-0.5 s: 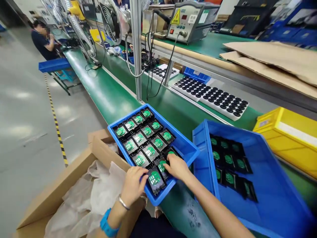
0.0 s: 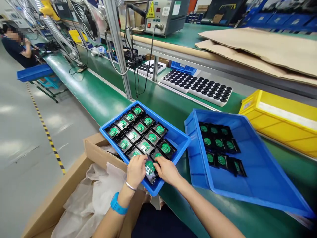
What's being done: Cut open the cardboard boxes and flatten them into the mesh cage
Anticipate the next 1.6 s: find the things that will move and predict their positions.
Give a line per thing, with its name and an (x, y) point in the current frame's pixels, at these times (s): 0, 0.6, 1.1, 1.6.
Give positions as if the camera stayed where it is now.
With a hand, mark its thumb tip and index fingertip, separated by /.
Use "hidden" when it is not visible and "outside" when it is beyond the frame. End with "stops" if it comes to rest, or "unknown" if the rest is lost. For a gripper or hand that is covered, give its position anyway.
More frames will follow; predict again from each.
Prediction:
left hand: (146, 159)/(149, 158) (152, 162)/(152, 158) (149, 165)/(151, 163) (116, 129)/(121, 127)
right hand: (155, 162)/(156, 162) (224, 166)/(224, 166) (206, 148)/(207, 152) (136, 113)/(138, 114)

